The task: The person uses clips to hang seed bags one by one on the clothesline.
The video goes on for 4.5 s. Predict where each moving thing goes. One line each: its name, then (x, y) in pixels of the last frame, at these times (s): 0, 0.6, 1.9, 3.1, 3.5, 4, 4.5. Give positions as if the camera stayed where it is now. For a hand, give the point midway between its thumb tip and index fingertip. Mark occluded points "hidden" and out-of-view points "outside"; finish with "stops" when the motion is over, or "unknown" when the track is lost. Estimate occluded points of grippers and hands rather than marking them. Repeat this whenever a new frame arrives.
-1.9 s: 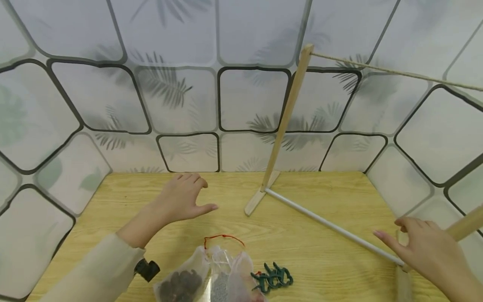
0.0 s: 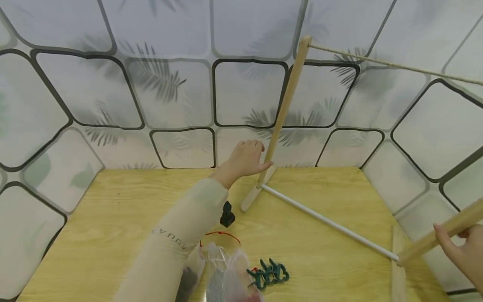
wooden clothesline rack: (326, 221) (329, 220) (303, 212) (275, 205) (264, 204) (251, 205) (245, 206)
left hand: (267, 158) (269, 151) (239, 155) (206, 164) (194, 166) (176, 170) (165, 175)
right hand: (444, 228) (449, 237) (408, 209) (366, 186) (353, 181) (336, 178) (327, 177)

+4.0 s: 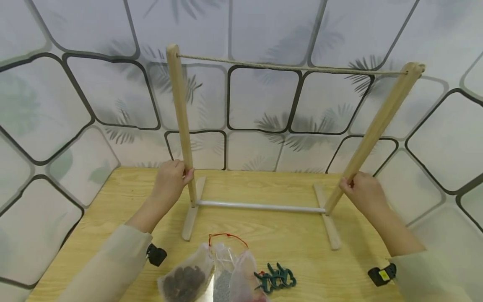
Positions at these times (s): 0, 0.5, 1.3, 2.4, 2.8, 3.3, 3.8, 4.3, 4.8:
wooden clothesline rack: (261, 207) (255, 208) (245, 209) stops
left hand: (190, 171) (179, 175) (167, 179) (189, 232) (209, 252) (227, 263) (238, 269) (242, 267) (242, 266)
right hand: (348, 184) (338, 183) (326, 183) (312, 238) (298, 254) (285, 269) (278, 276) (280, 275) (283, 268)

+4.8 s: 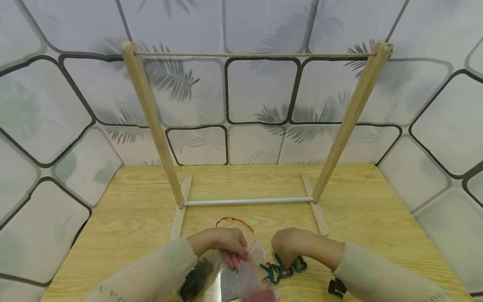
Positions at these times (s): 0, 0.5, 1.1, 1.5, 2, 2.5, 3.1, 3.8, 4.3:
mesh bag of red seeds: (255, 276) (255, 274) (254, 266) (255, 258) (258, 224) (262, 197) (274, 181) (292, 150) (293, 130)
green plastic clip: (299, 264) (298, 251) (297, 236) (296, 227) (297, 203) (307, 174) (315, 156) (331, 87) (344, 41)
left hand: (247, 259) (247, 255) (245, 246) (250, 245) (253, 213) (256, 190) (269, 170) (288, 134) (291, 112)

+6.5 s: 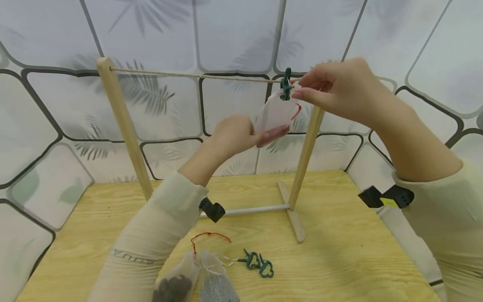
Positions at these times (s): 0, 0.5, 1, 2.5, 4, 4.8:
mesh bag of gray seeds: (216, 284) (216, 284) (216, 284) (215, 284) (216, 279) (218, 273)
green plastic clip: (251, 259) (251, 259) (251, 259) (253, 259) (258, 246) (249, 233)

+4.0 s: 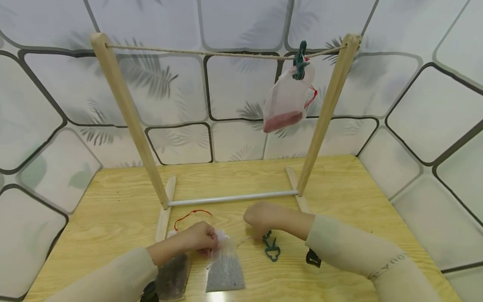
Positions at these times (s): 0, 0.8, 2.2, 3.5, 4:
mesh bag of gray seeds: (225, 265) (226, 260) (211, 215) (203, 178) (216, 142)
green plastic clip: (266, 234) (257, 221) (267, 193) (245, 137) (239, 100)
left hand: (217, 248) (223, 245) (213, 206) (204, 161) (216, 124)
right hand: (257, 232) (252, 216) (262, 183) (249, 126) (245, 87)

